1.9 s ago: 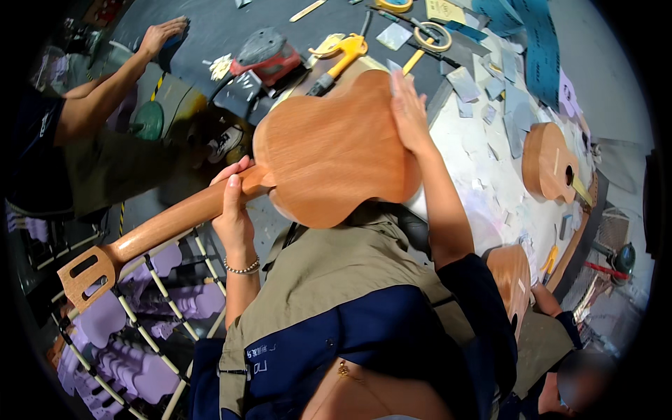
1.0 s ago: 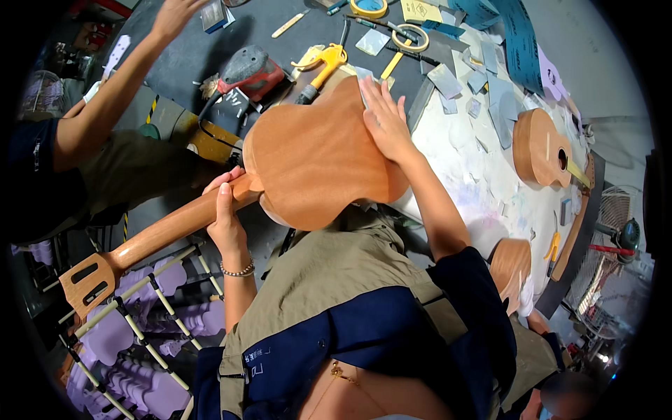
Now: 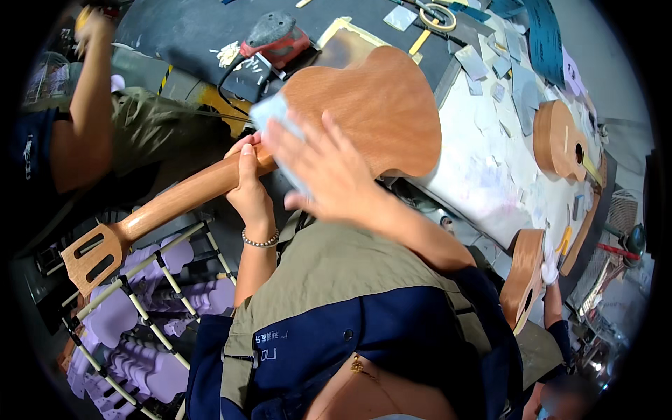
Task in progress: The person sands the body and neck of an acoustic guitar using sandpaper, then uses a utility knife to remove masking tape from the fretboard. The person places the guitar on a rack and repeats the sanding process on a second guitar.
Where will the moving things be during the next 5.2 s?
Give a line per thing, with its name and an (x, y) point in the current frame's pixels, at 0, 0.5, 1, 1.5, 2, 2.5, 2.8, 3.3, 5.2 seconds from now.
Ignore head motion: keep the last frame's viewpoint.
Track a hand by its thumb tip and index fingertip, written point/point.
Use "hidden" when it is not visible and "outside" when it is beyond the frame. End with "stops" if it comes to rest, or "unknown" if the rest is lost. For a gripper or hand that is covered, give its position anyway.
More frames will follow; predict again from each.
small wooden acoustic guitar: (331, 131) (337, 115) (328, 131) (327, 138) (328, 150) (318, 158) (321, 160) (328, 165) (321, 160)
long pale blue sandpaper pad: (275, 124) (288, 140) (376, 95) (386, 74) (459, 73) (478, 95) stops
left hand: (246, 149)/(245, 138) (236, 142)/(239, 135) (231, 153)/(236, 142) (235, 164)/(239, 154) (253, 177)/(256, 167) (245, 190)/(252, 181) (244, 203)/(249, 192) (254, 211)/(256, 203) (248, 207)/(257, 196)
right hand: (294, 191)/(278, 134) (296, 219)/(288, 149) (364, 147)/(370, 98) (374, 110)/(377, 74) (445, 87)/(456, 66) (411, 69)/(405, 64) (423, 56)/(422, 51) (422, 34)/(422, 33) outside

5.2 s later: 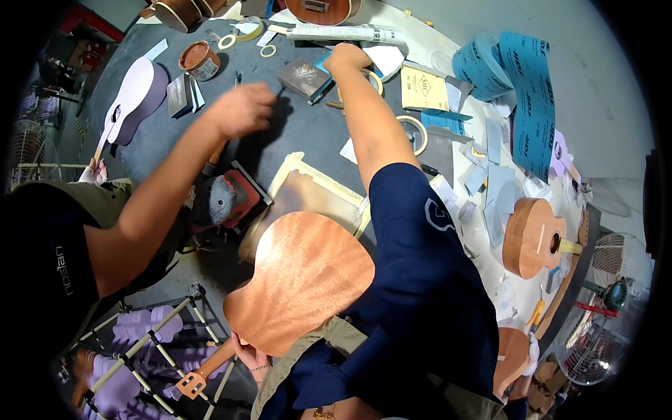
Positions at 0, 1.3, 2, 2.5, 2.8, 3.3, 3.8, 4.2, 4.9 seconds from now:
small wooden acoustic guitar: (289, 286) (291, 289) (311, 278) (309, 284) stops
knife blade with yellow taped handle: hidden (491, 172) (317, 292) stops
left hand: (231, 334)/(237, 322) (230, 335)/(229, 322) (261, 324)/(263, 314) (262, 328)/(264, 316) stops
right hand: (330, 61)/(340, 55) (488, 177)/(487, 171) (326, 287)/(320, 283) stops

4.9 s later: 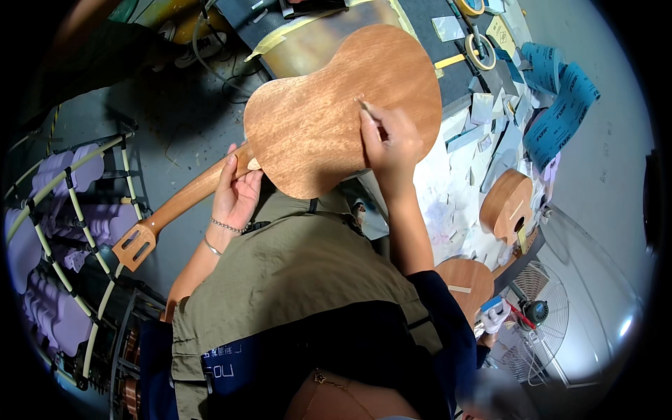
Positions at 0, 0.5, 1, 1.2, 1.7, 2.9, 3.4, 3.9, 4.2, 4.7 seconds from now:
small wooden acoustic guitar: (318, 122) (318, 122) (318, 123) (318, 123) (319, 121) (312, 128) (313, 128) (319, 132) (321, 139) (316, 136)
small gray sandpaper piece: (482, 108) (482, 108) (482, 108) (482, 108) (482, 108) (398, 79) (340, 86) (340, 104) (409, 93) (382, 113)
knife blade with yellow taped handle: (371, 113) (373, 112) (367, 118) (374, 118) (446, 118) (457, 122) stops
left hand: (231, 157)/(236, 145) (232, 158)/(237, 145) (232, 158)/(236, 146) (232, 158)/(237, 145) (226, 159)/(231, 145) (206, 166)/(218, 147) (212, 173)/(217, 151) (220, 182)/(219, 154) (231, 193)/(216, 172) (233, 193)/(219, 175)
right hand: (368, 116)/(370, 107) (367, 113)/(370, 106) (367, 116)/(369, 106) (367, 113)/(370, 106) (440, 106)/(443, 103) (368, 106)/(387, 78) (345, 120)/(354, 86) (357, 121)/(366, 88) (409, 111)/(414, 88) (365, 132)/(376, 109)

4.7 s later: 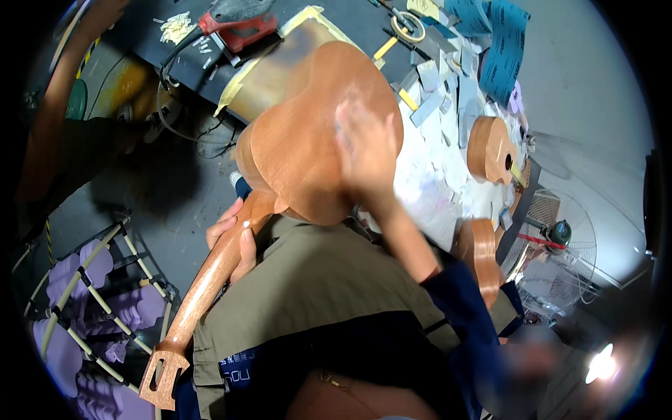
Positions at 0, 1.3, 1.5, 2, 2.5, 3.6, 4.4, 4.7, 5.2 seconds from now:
small wooden acoustic guitar: (299, 157) (303, 154) (302, 152) (304, 149) (305, 150) (301, 150) (291, 135) (283, 129) (302, 132)
long pale blue sandpaper pad: (427, 108) (427, 108) (427, 108) (427, 108) (427, 108) (427, 108) (427, 108) (421, 106) (385, 89)
small gray sandpaper piece: (344, 118) (360, 110) (360, 94) (360, 84) (362, 83) (326, 119) (417, 57) (388, 52) (388, 52)
left hand: (248, 231)/(231, 220) (245, 227)/(227, 212) (246, 227)/(227, 212) (248, 225)/(229, 213) (248, 224)/(231, 211) (247, 221)/(228, 209) (209, 213)/(198, 197) (193, 202)/(184, 183) (214, 202)/(199, 184)
right hand: (337, 139)/(338, 116) (354, 123)/(352, 109) (354, 115)/(351, 102) (353, 110)/(351, 96) (354, 102)/(352, 93) (330, 133)/(327, 120) (404, 60)/(425, 49) (407, 117)/(422, 105) (360, 121)/(371, 86)

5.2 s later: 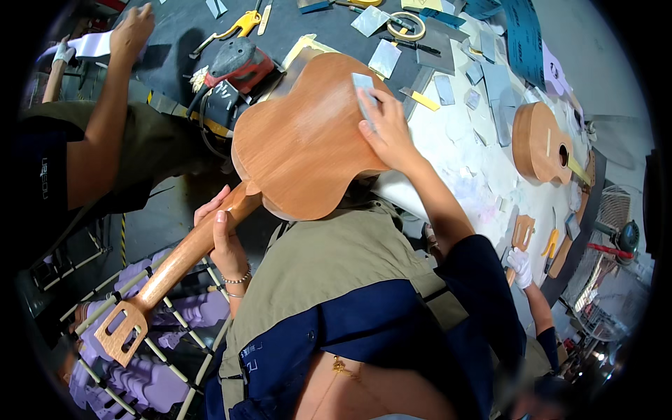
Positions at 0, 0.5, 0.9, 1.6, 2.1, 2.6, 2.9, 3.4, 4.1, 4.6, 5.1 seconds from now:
small wooden acoustic guitar: (294, 152) (297, 150) (300, 146) (326, 126) (487, 114) (356, 129) (352, 124) (351, 129) (375, 131) (374, 129) (367, 131)
long pale blue sandpaper pad: (365, 97) (290, 81) (284, 114) (412, 170) (472, 199) (486, 238) (455, 172) (412, 159) (454, 173) (494, 179) (519, 192)
left hand: (219, 211)/(213, 199) (221, 209)/(215, 197) (216, 203)/(211, 191) (203, 150)/(206, 138) (523, 51)/(517, 35) (425, 178)/(433, 166) (382, 144)/(410, 109) (372, 146)/(398, 101) (357, 144)/(393, 93) (363, 146)/(383, 92) (355, 144)/(375, 104)
right hand: (355, 133)/(354, 98) (314, 110)/(304, 76) (297, 168)/(287, 127) (411, 169)/(415, 153) (477, 213)/(471, 195) (472, 238)/(495, 229) (424, 190)/(445, 168) (375, 191)/(408, 153) (422, 185)/(448, 167) (473, 191)/(496, 178) (496, 189)/(518, 186)

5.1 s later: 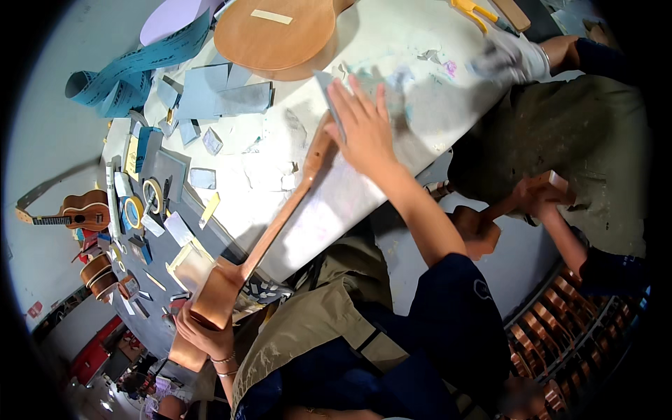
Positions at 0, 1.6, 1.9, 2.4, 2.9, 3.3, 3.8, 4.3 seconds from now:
small wooden acoustic guitar: (213, 302) (235, 285) (233, 290) (205, 293) (204, 281) (206, 284) (219, 299) (220, 304)
long pale blue sandpaper pad: (331, 100) (336, 179) (295, 225) (251, 249) (330, 160) (340, 160) (369, 152) (437, 154)
left hand: (224, 308)/(189, 303) (231, 264)/(224, 238) (230, 270)/(225, 244) (233, 287)/(198, 262) (228, 275)/(193, 246) (227, 279)/(193, 251) (241, 296)/(203, 279) (264, 282)/(231, 248)
right hand: (321, 136)/(325, 93) (322, 227)/(314, 199) (304, 241)/(292, 220) (259, 288)/(246, 255) (315, 201)/(316, 170) (318, 205)/(318, 174) (374, 183)/(379, 152) (435, 168)/(438, 147)

